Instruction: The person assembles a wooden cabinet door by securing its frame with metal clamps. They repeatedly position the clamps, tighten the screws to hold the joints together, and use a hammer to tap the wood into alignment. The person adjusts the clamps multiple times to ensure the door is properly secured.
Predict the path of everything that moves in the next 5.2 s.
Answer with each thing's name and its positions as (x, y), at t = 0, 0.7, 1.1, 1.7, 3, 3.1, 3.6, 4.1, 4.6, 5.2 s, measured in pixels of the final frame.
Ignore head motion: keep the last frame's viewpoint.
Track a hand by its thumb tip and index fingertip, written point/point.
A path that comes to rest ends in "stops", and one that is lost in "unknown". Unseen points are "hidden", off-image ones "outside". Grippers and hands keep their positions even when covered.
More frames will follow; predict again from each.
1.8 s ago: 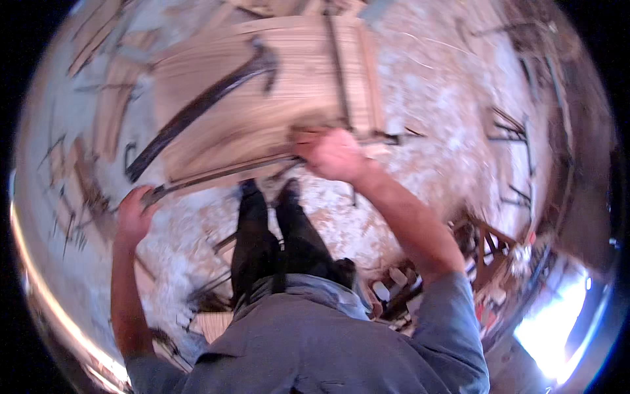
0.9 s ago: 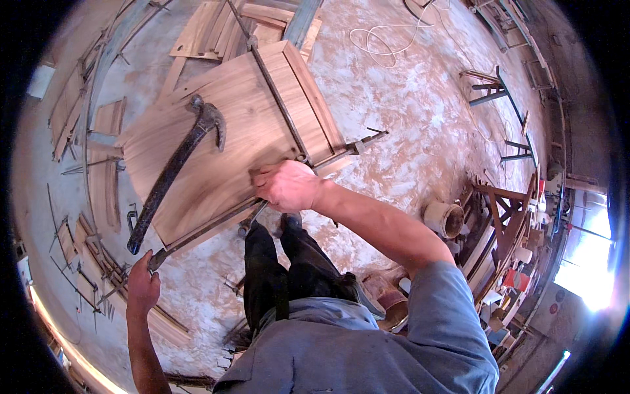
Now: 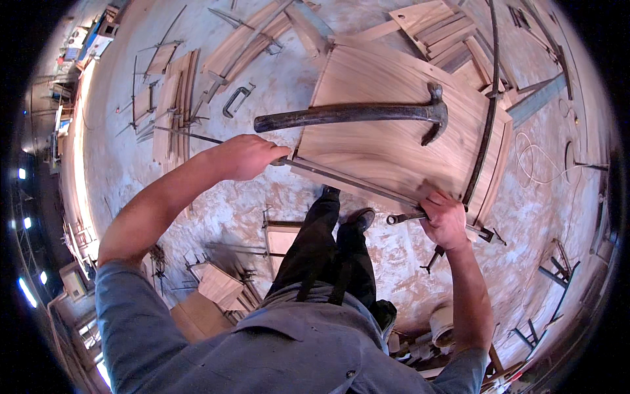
long metal bar clamp: (335, 177) (330, 171) (323, 172) (321, 171) (318, 174) (320, 176) (346, 186) (382, 196) (394, 203) (398, 204)
metal ring wrench: (415, 216) (423, 182) (290, 137) (302, 126) (314, 154) (305, 123) (524, 243) (496, 248) (495, 252) (502, 251)
left hand: (263, 161)/(283, 150) (262, 157)/(253, 151) (266, 162)/(257, 155) (267, 162)/(256, 156) (261, 165)/(251, 158) (259, 164)/(250, 158) (238, 157)/(249, 148) (386, 215)/(397, 193) (409, 215)/(410, 209) (409, 216)/(411, 210)
right hand: (423, 219)/(425, 207) (419, 197)/(422, 184) (300, 135)/(302, 135) (306, 123)/(310, 121) (307, 153)/(318, 146) (304, 129)/(318, 126) (520, 232)/(514, 238) (494, 239)/(492, 226) (492, 236)/(487, 234) (501, 240)/(490, 240)

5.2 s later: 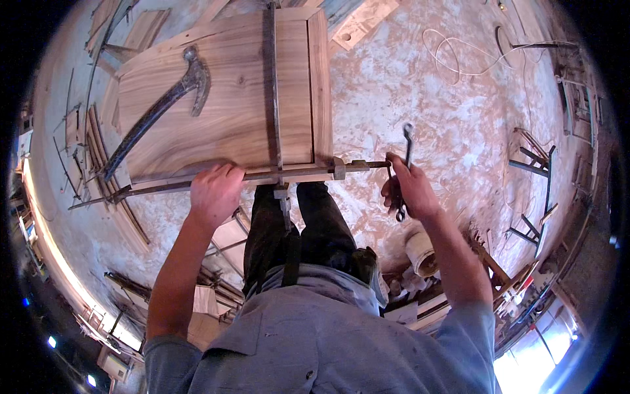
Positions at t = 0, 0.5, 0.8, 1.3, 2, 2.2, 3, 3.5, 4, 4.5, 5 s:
long metal bar clamp: (212, 181) (219, 182) (218, 183) (216, 180) (222, 178) (222, 179) (221, 183) (223, 184) (223, 185) (222, 190) (219, 190)
metal ring wrench: (405, 172) (393, 198) (400, 176) (387, 136) (405, 141) (392, 159) (411, 205) (413, 190) (398, 126) (383, 135) (374, 151)
left hand: (242, 183)/(236, 178) (242, 184)/(237, 176) (242, 184)/(237, 175) (236, 185)/(235, 172) (343, 187)/(346, 163) (347, 172)/(343, 163) (361, 171)/(355, 165) (360, 173)/(357, 170) (361, 175)/(357, 174) stops
right hand: (392, 160)/(383, 163) (393, 193)/(392, 188) (388, 178)/(392, 171) (375, 128)/(383, 150) (403, 142)/(396, 133) (386, 163)/(378, 158) (416, 213)/(407, 213) (420, 191)/(423, 192) (380, 84)/(383, 93) (357, 98)/(357, 105) (363, 114)/(360, 139)

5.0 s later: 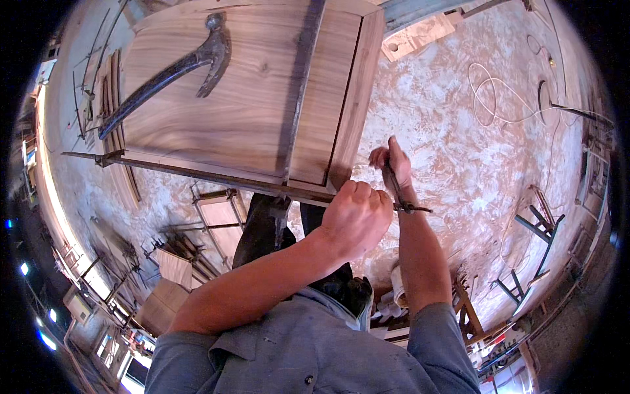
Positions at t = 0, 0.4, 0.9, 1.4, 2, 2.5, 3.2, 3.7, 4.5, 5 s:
long metal bar clamp: (217, 178) (216, 174) (217, 173) (208, 163) (147, 167) stops
metal ring wrench: (392, 179) (399, 207) (387, 235) (386, 202) (484, 204) (449, 311) (402, 302) (415, 276) (175, 229) (113, 253)
left hand: (374, 212)/(371, 209) (377, 212)/(374, 208) (375, 213)/(371, 209) (371, 204)/(368, 201) (265, 138)/(265, 107) (118, 51)/(112, 51) (88, 54)/(90, 58) unknown
right hand: (392, 137)/(381, 162) (385, 192)/(366, 195) (392, 229)/(370, 252) (372, 204)/(367, 218) (479, 207)/(466, 215) (445, 285)/(428, 276) (385, 261)/(375, 243) (401, 251)/(392, 225) (172, 243)/(180, 235) (80, 238)/(91, 208)

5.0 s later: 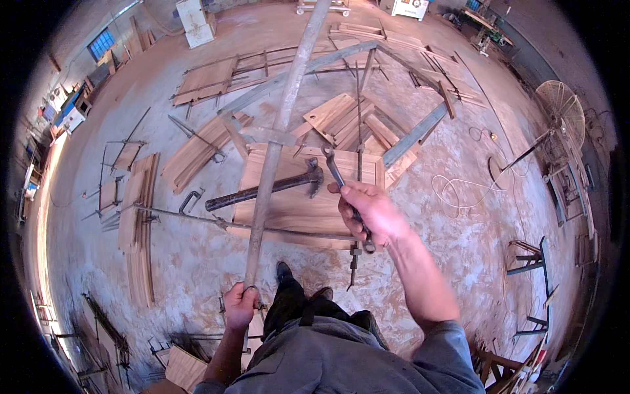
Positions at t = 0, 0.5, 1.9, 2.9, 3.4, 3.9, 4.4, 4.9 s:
metal ring wrench: (349, 200) (374, 185) (324, 243) (391, 223) (359, 183) (334, 175) (324, 169) (343, 169)
long metal bar clamp: (278, 138) (302, 166) (294, 172) (287, 145) (285, 119) (304, 135) (298, 133) (258, 122)
left hand: (253, 288)/(255, 294) (255, 291)/(256, 293) (292, 199)/(292, 211) (212, 132)/(217, 110) (191, 127)/(192, 110) (192, 149)/(200, 136) (191, 146)/(199, 136) (215, 148)/(218, 137)
right hand: (344, 189)/(332, 192) (368, 184)/(367, 193) (309, 246)/(313, 248) (388, 214)/(394, 209) (362, 183)/(361, 171) (341, 174)/(346, 169) (330, 169)/(334, 164) (341, 167)/(344, 161)

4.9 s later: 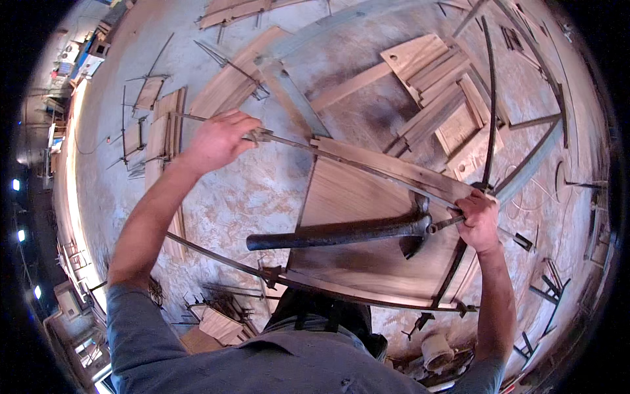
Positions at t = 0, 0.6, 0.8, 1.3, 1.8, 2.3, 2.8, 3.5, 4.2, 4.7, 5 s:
metal ring wrench: (456, 220) (454, 219) (457, 220) (436, 205) (397, 183) (410, 186) (408, 186) (393, 175) (390, 168) (383, 169) (409, 181)
long metal bar clamp: (354, 165) (356, 162) (356, 164) (375, 169) (386, 170) (358, 155) (367, 158) (381, 164) (377, 157) (370, 155) (357, 153)
left hand: (253, 146)/(258, 125) (251, 137)/(256, 116) (256, 144)/(262, 123) (284, 149)/(287, 130) (271, 143)/(276, 127) (300, 149)/(303, 130) (300, 154)/(305, 129) (284, 135)/(300, 125) (277, 137)/(272, 112) (266, 141)/(289, 121) (285, 145)/(300, 120)
right hand: (453, 214)/(460, 208) (451, 214)/(456, 206) (455, 215)/(458, 207) (443, 211)/(443, 199) (407, 188)/(412, 183) (418, 188)/(420, 178) (420, 188)/(418, 176) (403, 181)/(406, 176) (401, 177)/(399, 171) (399, 179)/(402, 176) (414, 182)/(415, 168)

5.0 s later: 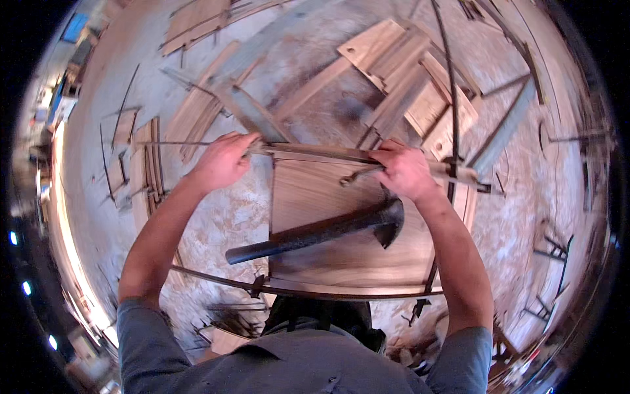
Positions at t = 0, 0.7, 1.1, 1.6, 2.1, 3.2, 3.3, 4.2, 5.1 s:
metal ring wrench: (374, 170) (289, 132) (248, 123) (234, 120) (268, 117) (283, 118) (263, 117) (412, 236) (395, 241)
long metal bar clamp: (315, 154) (296, 154) (295, 152) (287, 151) (290, 155) (294, 155) (296, 154) (363, 161) (399, 165)
left hand: (244, 160)/(255, 133) (253, 170)/(247, 142) (256, 168)/(250, 142) (262, 168)/(250, 146) (267, 166)/(251, 153) (269, 167)/(249, 157) (269, 164)/(250, 155) (381, 174)/(385, 152) (412, 172)/(414, 156)
right hand: (379, 170)/(377, 156) (304, 136)/(310, 127) (262, 120)/(256, 121) (244, 119)/(249, 122) (278, 116)/(279, 108) (289, 127)/(298, 110) (262, 124)/(266, 107) (406, 251)/(413, 239) (495, 168)/(491, 166)

